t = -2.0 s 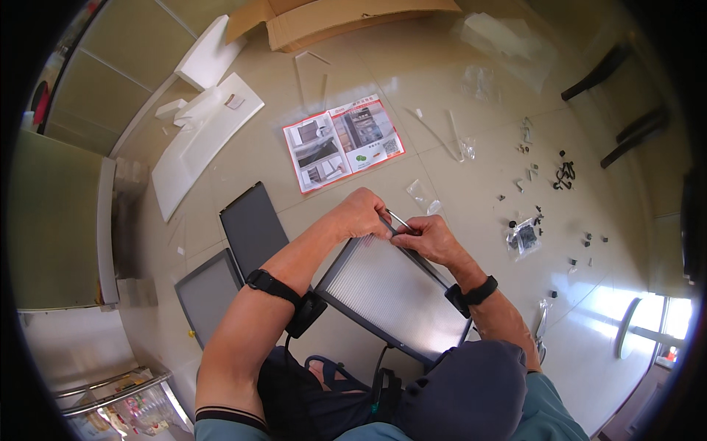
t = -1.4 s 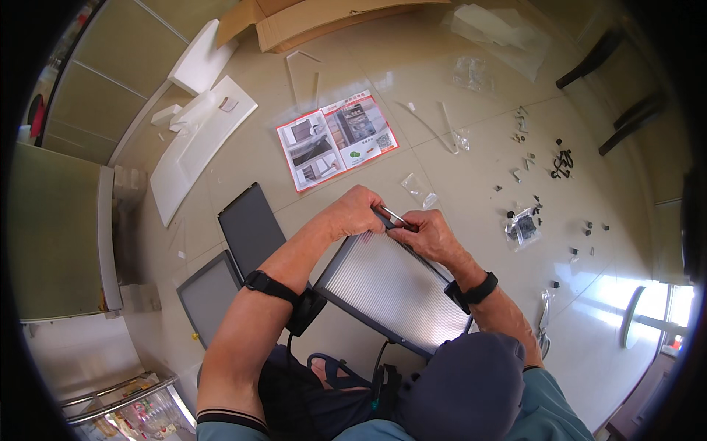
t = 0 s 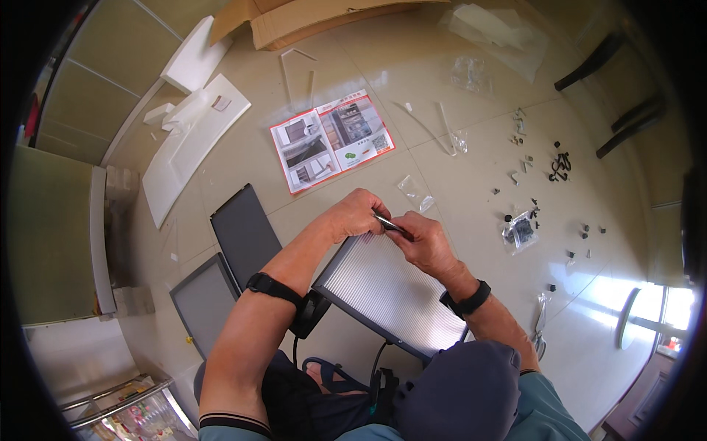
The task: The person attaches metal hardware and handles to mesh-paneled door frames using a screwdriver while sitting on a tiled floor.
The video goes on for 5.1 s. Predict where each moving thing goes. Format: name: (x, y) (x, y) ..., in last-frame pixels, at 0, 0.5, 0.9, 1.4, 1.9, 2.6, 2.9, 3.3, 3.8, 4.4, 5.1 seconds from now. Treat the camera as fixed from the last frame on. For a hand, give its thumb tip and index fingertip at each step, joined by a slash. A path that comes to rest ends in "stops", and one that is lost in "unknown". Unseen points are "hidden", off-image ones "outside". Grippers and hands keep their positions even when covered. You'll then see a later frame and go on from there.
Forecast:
gray-framed translucent ribbed door panel: (393, 290) (397, 294) (407, 290) (406, 290) (410, 288) (412, 288) (412, 288) (411, 286) (410, 286) (406, 289) (400, 290)
screwdriver with dark handle: (395, 228) (399, 238) (412, 240) (423, 231) (436, 226) (430, 226) (430, 226) (428, 225) (427, 222) (423, 214) (413, 222)
left hand: (381, 232)/(386, 224) (384, 228)/(391, 221) (394, 221)/(404, 218) (395, 222)/(404, 219) (405, 218)/(398, 215) (404, 218)/(401, 215) (404, 218)/(412, 218) (402, 218)/(410, 218) (404, 219)/(411, 218) (399, 229)/(408, 219) (391, 224)/(397, 218)
right hand: (391, 237)/(392, 226) (402, 239)/(399, 233) (411, 237)/(409, 229) (409, 230)/(412, 227) (417, 229)/(419, 229) (415, 227)/(418, 226) (416, 228)/(420, 226) (416, 227)/(419, 226) (413, 225)/(416, 224) (409, 223)/(412, 225) (403, 229)/(408, 229)

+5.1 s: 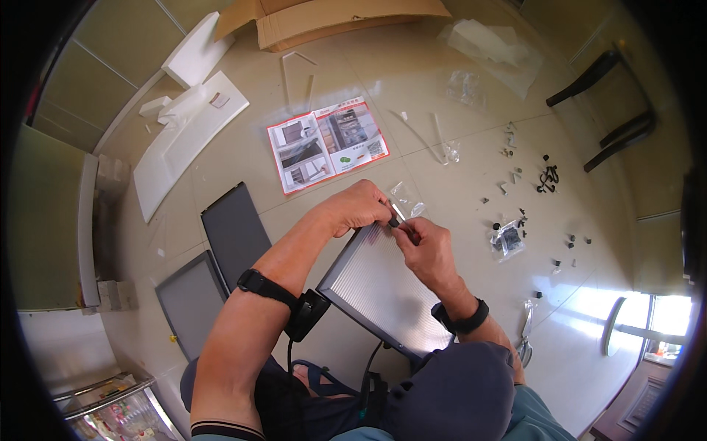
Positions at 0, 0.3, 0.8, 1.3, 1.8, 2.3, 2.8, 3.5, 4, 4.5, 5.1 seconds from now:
gray-framed translucent ribbed door panel: (392, 292) (389, 290) (383, 262) (397, 259) (415, 250) (407, 253) (418, 250) (422, 239) (424, 236) (429, 237) (430, 240)
screwdriver with dark handle: (407, 225) (397, 227) (384, 189) (370, 202) (407, 204) (458, 214) (414, 211) (418, 197) (394, 216) (366, 237) (368, 241)
left hand: (385, 226)/(390, 222) (388, 221)/(391, 219) (378, 191)/(379, 186) (352, 205)/(355, 201) (337, 228)/(338, 224) (336, 240)/(335, 235) (346, 241)/(346, 237) (357, 251)/(355, 242) (355, 250)/(354, 242) (362, 248)/(362, 240) (363, 249)/(363, 238)
right hand: (397, 232)/(401, 232) (396, 233)/(399, 231) (386, 205)/(390, 206) (372, 213)/(377, 213) (401, 217)/(404, 226) (445, 218)/(446, 220) (416, 219)/(420, 220) (419, 204)/(422, 208) (399, 221)/(404, 222) (370, 245)/(374, 244) (370, 248)/(377, 249)

